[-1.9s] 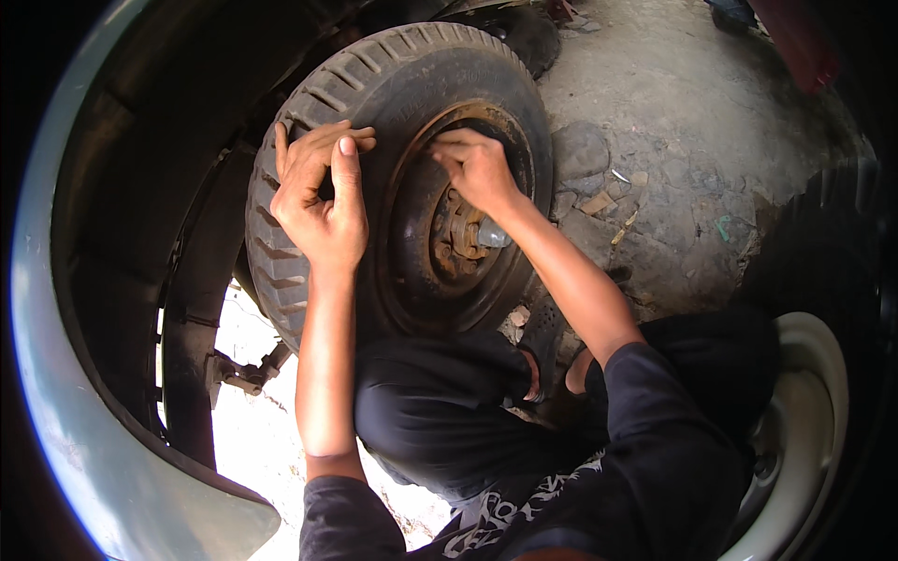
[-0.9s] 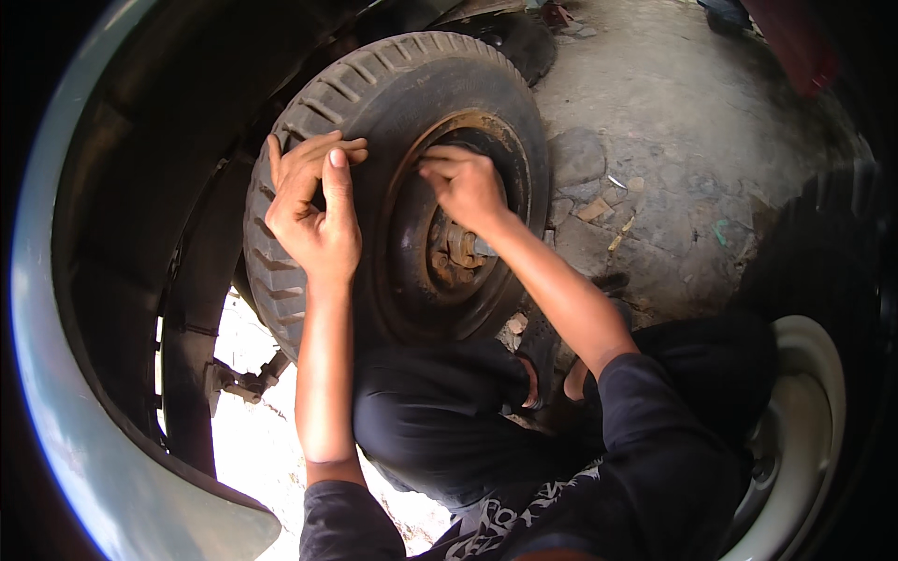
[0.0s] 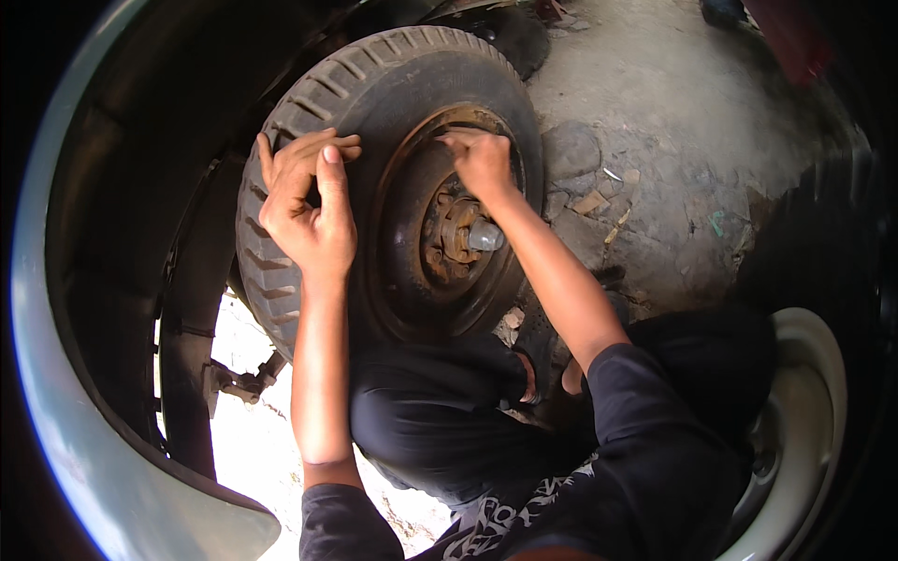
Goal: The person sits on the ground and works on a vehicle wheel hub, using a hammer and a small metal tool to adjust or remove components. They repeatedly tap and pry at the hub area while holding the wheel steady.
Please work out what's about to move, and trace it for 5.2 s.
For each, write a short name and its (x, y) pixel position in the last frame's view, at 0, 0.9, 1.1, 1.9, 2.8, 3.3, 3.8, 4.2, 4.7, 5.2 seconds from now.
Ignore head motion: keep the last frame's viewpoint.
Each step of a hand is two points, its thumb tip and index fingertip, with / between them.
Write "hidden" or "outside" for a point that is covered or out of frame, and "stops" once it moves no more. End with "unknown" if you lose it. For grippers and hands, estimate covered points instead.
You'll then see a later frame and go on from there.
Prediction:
small brown piece of sandpaper: (439, 136) (445, 135) (446, 134) (450, 130) hidden hidden (387, 190) (397, 200) (410, 213) (422, 226)
left hand: (329, 143)/(347, 153) (337, 144)/(353, 155) (343, 144)/(357, 156) (347, 141)/(361, 155) (343, 143)/(358, 155) (343, 142)/(356, 155) (340, 141)/(354, 152) (336, 141)/(353, 149) (348, 144)/(361, 153) (353, 146)/(364, 157)
right hand: (445, 144)/(439, 135) (446, 141)/(443, 131) (446, 144)/(445, 132) (457, 134)/(456, 127) (436, 147)/(432, 140) (422, 158)/(418, 152) (404, 184)/(398, 179) (392, 224)/(388, 220) (402, 270)/(399, 266) (425, 229)/(428, 216)

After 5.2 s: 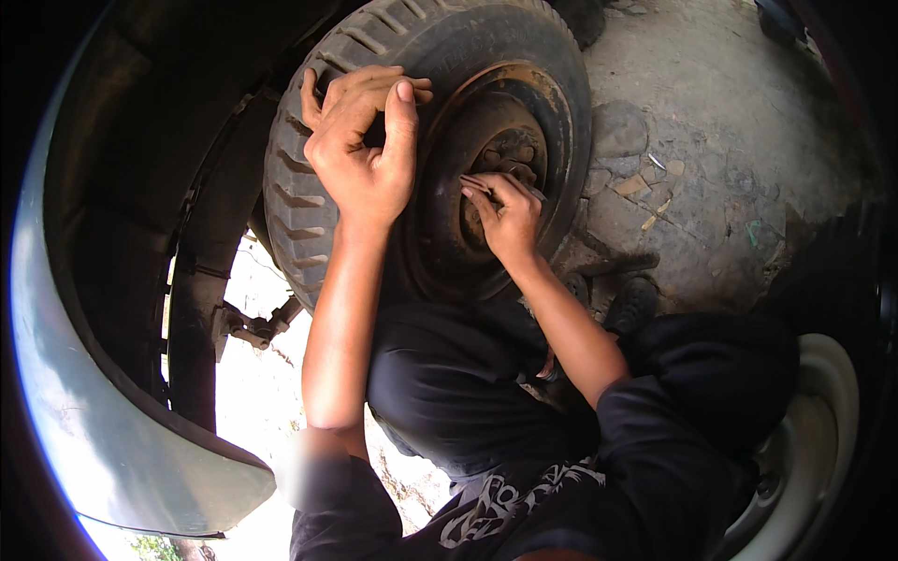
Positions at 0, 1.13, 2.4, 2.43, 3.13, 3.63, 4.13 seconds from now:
small brown piece of sandpaper: (466, 182) (465, 177) (505, 211) (503, 205) (489, 203) (491, 231) (490, 228)
right hand: (468, 186)/(473, 173) (464, 187)/(474, 193) (486, 219)/(498, 224) (484, 211)/(495, 212) (469, 204)/(484, 191) (484, 229)/(493, 224) (479, 225)/(485, 227)

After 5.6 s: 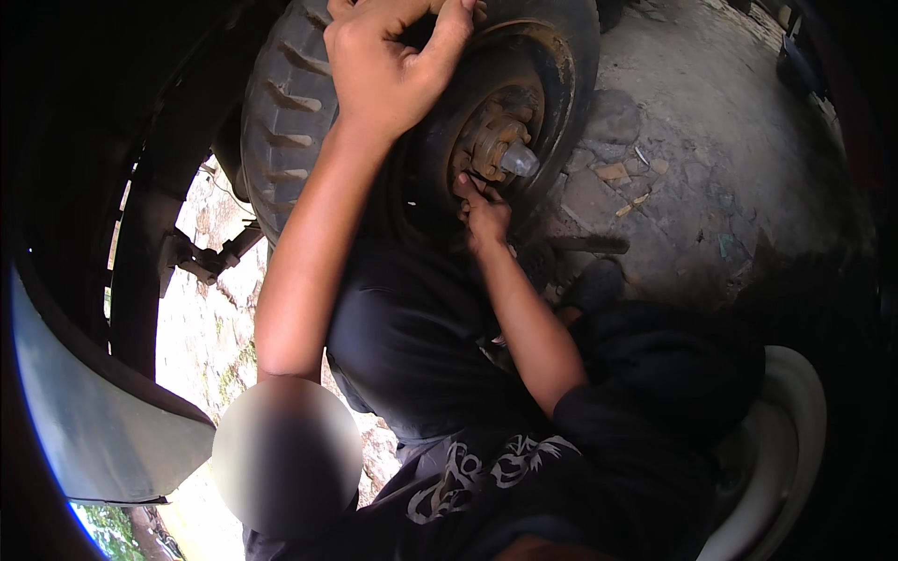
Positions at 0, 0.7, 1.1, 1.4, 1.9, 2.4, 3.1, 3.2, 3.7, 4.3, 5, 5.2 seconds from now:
small brown piece of sandpaper: (467, 178) (495, 160) (533, 140) (523, 132) (524, 152) (515, 132) (527, 138) (525, 142) (485, 175) (464, 181) (462, 191) (462, 189)
left hand: outside/(466, 14) (503, 77)/(496, 72) (524, 128)/(523, 117) (515, 129)/(511, 128) (531, 130)/(519, 124) (509, 130)/(503, 118) (532, 133)/(523, 125) (531, 136)/(525, 127) (526, 113)/(520, 101) (532, 104)/(532, 93) stops
right hand: (458, 176)/(464, 183) (502, 155)/(510, 147) (547, 135)/(550, 130) (527, 133)/(535, 132) (502, 149)/(499, 131) (523, 136)/(518, 120) (508, 135)/(535, 110) (506, 137)/(522, 116) (483, 179)/(492, 161) (463, 186)/(468, 176) (461, 194)/(465, 187) (463, 192)/(466, 186)

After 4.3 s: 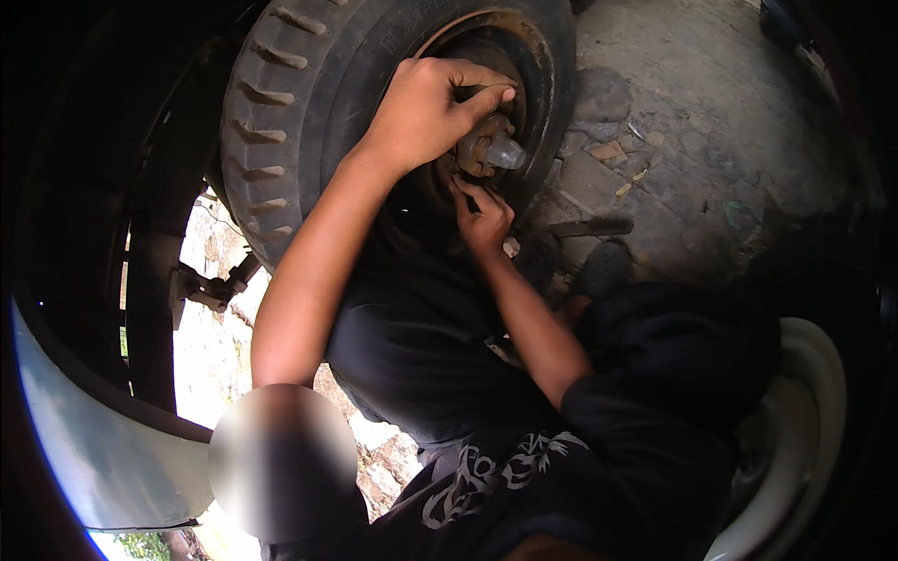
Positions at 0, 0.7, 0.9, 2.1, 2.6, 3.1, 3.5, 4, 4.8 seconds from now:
small brown piece of sandpaper: (455, 181) (454, 190) (454, 188) (455, 190) (450, 190) (488, 185) (494, 177) (491, 182) (497, 177)
left hand: (503, 95)/(503, 83) (502, 100)/(501, 88) (501, 98)/(498, 87) (506, 107)/(503, 91) (508, 109)/(507, 93) (504, 115)/(501, 98) (506, 119)/(504, 99) (511, 120)/(511, 96) (509, 136)/(505, 110)
right hand: (454, 186)/(457, 175) (454, 194)/(457, 186) (456, 192)/(457, 185) (455, 193)/(458, 185) (455, 196)/(458, 188) (488, 190)/(492, 183) (491, 180)/(495, 175) (495, 184)/(500, 176) (498, 178)/(505, 175)

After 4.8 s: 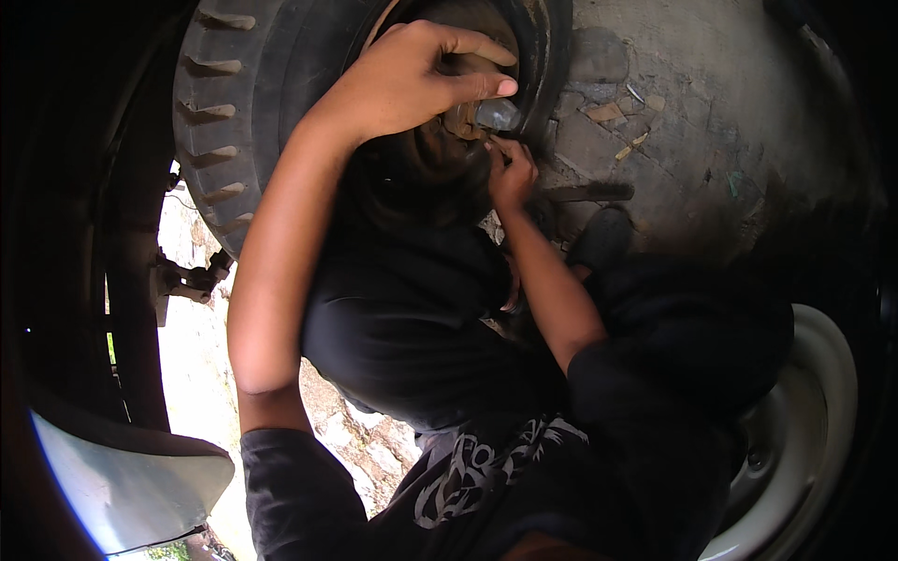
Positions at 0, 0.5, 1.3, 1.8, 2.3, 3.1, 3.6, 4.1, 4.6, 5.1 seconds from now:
small brown piece of sandpaper: (488, 140) (491, 138) (496, 135) (499, 136) (484, 139) (473, 151) (464, 157) (463, 158) (465, 157) (472, 149)
right hand: (489, 142)/(497, 139) (496, 128)/(505, 124) (497, 137)/(501, 127) (499, 138)/(508, 131) (480, 146)/(488, 139) (467, 155)/(474, 149) (463, 161)/(467, 156) (458, 159)/(462, 157) (463, 158)/(465, 155) (466, 154)/(469, 150)

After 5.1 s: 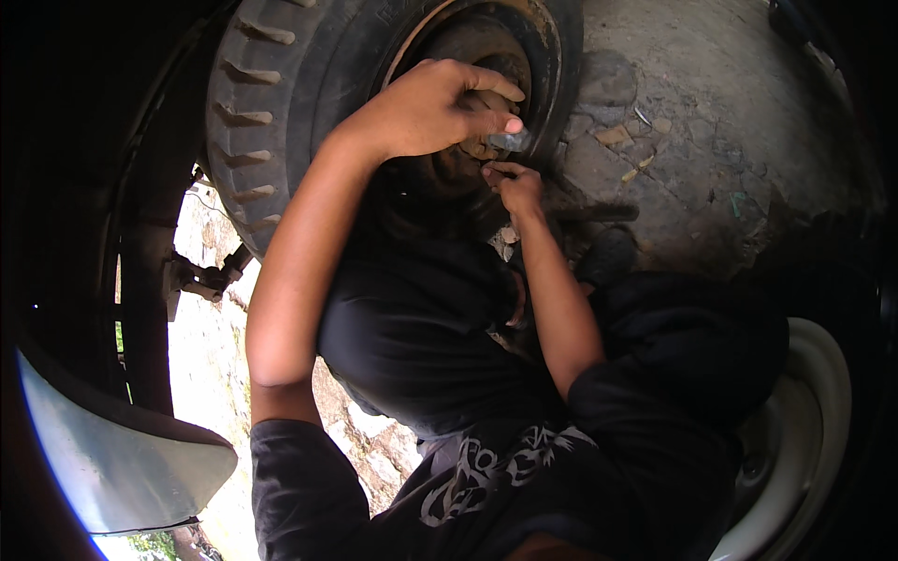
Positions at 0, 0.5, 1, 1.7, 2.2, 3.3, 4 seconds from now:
left hand: (513, 126)/(513, 100) (515, 126)/(512, 100) (516, 127)/(513, 101) (513, 122)/(517, 102) (494, 113)/(518, 105) (518, 120)/(531, 103) (519, 126)/(532, 109)

